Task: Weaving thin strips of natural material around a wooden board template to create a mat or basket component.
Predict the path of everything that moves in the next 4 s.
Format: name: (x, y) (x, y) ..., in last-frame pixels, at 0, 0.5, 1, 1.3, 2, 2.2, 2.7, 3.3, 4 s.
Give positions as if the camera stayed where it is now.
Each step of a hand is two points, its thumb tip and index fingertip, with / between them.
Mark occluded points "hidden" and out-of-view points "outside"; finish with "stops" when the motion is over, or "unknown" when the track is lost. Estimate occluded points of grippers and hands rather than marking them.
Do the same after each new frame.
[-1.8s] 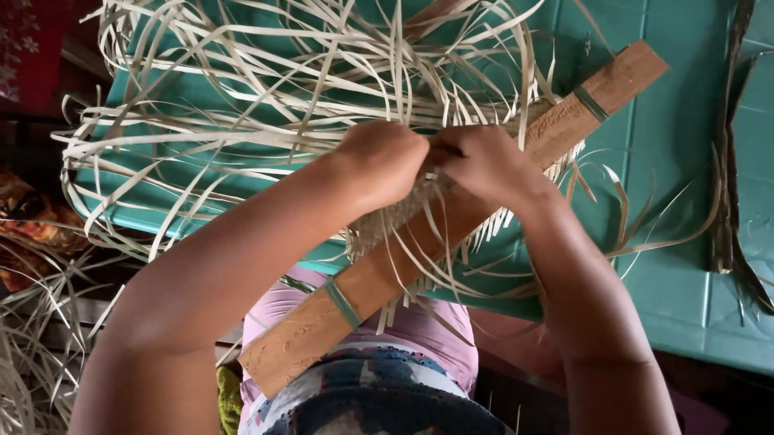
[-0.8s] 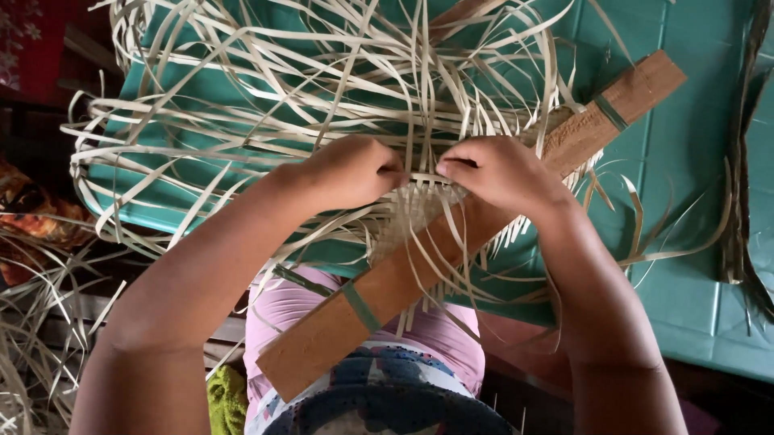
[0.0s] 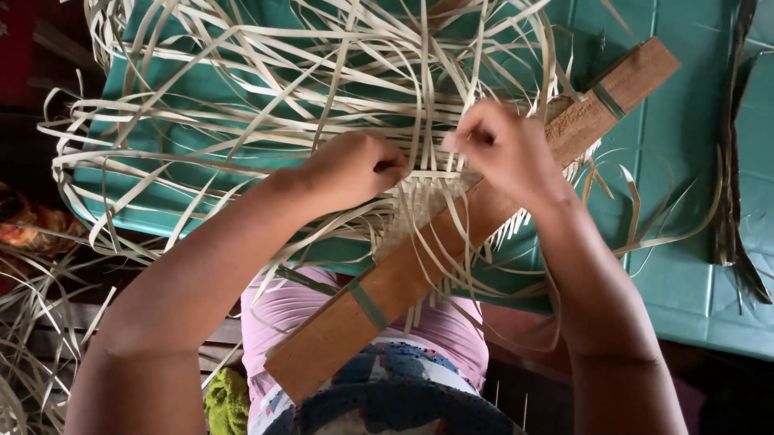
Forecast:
woven mat with long pale loose strips: (426, 197) (419, 197) (412, 198) (411, 199) (403, 212) (403, 212) (400, 218) stops
left hand: (404, 172)/(404, 175) (398, 170)/(400, 177) (393, 168)/(384, 186) (395, 169)/(383, 188) (362, 198)/(349, 197) (364, 199)/(353, 196) (362, 202)/(365, 186) (379, 223)/(370, 202) (358, 204)/(349, 196)
right hand: (446, 144)/(462, 137) (446, 130)/(469, 108) (424, 167)/(420, 159) (423, 169)/(419, 161) (396, 183)/(400, 178) (396, 185)/(399, 182) (393, 195)/(398, 195) (387, 182)/(394, 177) (386, 178)/(402, 175)

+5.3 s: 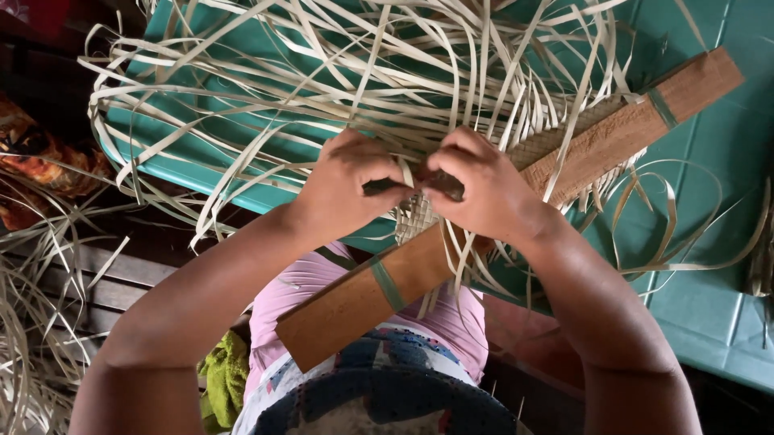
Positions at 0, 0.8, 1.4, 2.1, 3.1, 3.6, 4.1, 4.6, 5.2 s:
woven mat with long pale loose strips: (423, 211) (423, 217) (426, 208) (427, 207) (433, 205) (433, 203) stops
long pale leaf strip: hidden hidden hidden hidden (411, 55) (403, 22) (405, 22) (403, 17) (399, 38)
left hand: (415, 186)/(404, 186) (403, 173)/(394, 185) (403, 183)/(398, 180) (429, 158)/(416, 163) (301, 78)/outside (415, 178)/(407, 175) (420, 185)/(407, 176) (430, 183)/(426, 134) (424, 178)/(416, 173)
right hand: (432, 185)/(437, 169) (429, 176)/(434, 173) (435, 184)/(430, 179) (429, 174)/(434, 168) (434, 175)/(430, 168) (436, 180)/(429, 163) (435, 159)/(432, 141) (437, 160)/(440, 142) (443, 153)/(440, 137)

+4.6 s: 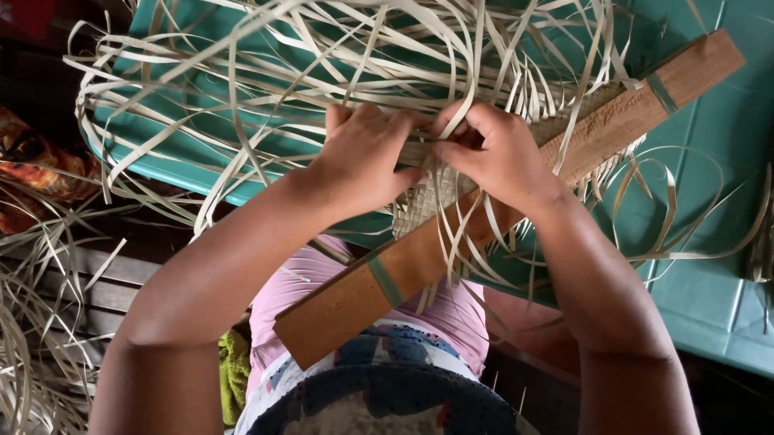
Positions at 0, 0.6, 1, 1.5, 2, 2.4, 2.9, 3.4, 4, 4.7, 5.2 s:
woven mat with long pale loose strips: (433, 193) (434, 193) (444, 180) (448, 175) (437, 181) (435, 184) (426, 189) (444, 177) (461, 159) (458, 170) (451, 174)
long pale leaf strip: (393, 6) (389, 28) (371, 2) (390, 30) (384, 70) (382, 78) (348, 108) (221, 369) (249, 250) (5, 371) hidden
left hand: (425, 177)/(420, 127) (419, 171)/(412, 167) (423, 168)/(415, 164) (438, 141)/(387, 149) (422, 150)/(417, 155) (414, 161)/(408, 159) (415, 164)/(400, 166) (402, 156)/(386, 171) (376, 153)/(366, 163) (363, 136)/(352, 148) (397, 151)/(381, 162)
right hand: (432, 153)/(434, 134) (438, 146)/(434, 130) (432, 118)/(431, 105) (436, 67)/(432, 61) (424, 130)/(428, 109) (414, 132)/(416, 117) (442, 176)/(443, 170) (326, 341)/(335, 342) (360, 266)/(384, 221) (134, 334)/(104, 263) (277, 300)/(280, 298)

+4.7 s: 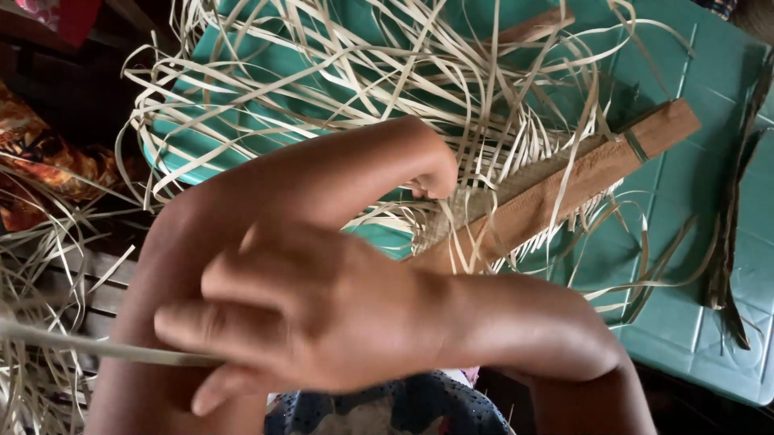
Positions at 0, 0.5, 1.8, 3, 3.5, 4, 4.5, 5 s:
woven mat with long pale loose strips: (466, 208) (461, 212) (462, 213) (449, 213) (449, 214) (456, 214) (442, 213) (451, 215)
long pale leaf strip: (157, 356) hidden (413, 320) stops
long pale leaf strip: hidden hidden hidden (456, 87) (469, 92) (478, 107) (353, 165) (346, 198)
left hand: (385, 173)/(373, 181) (416, 189)/(400, 197) (446, 183)/(439, 191) (442, 181)/(436, 189) (446, 185)/(433, 193) (444, 185)/(437, 194) (452, 180)/(441, 195) (444, 183)/(437, 195)
right hand: (261, 332)/(245, 277) (316, 314)/(318, 313) (499, 183)/(497, 176) (454, 181)/(462, 175) (458, 186)/(466, 179) (465, 172)/(472, 172) (453, 221)/(447, 220) (471, 225)/(469, 220)

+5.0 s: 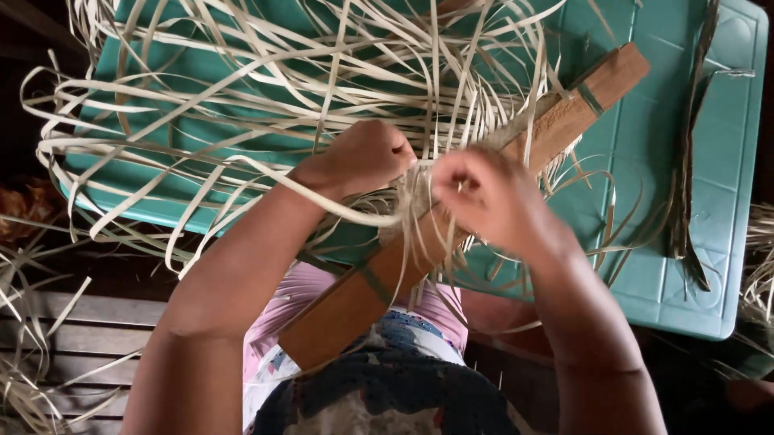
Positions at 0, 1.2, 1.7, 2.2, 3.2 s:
woven mat with long pale loose strips: (418, 188) (414, 191) (434, 185) stops
long pale leaf strip: hidden (454, 270) (543, 99) (586, 54) hidden
left hand: (406, 156)/(401, 170) (420, 154)/(415, 163) (411, 161)/(410, 176) (416, 158)/(407, 168) (422, 160)/(408, 173)
right hand: (437, 199)/(434, 194) (434, 155)/(427, 139) outside/(491, 24) (425, 153)/(428, 147) (501, 88)/(481, 72)

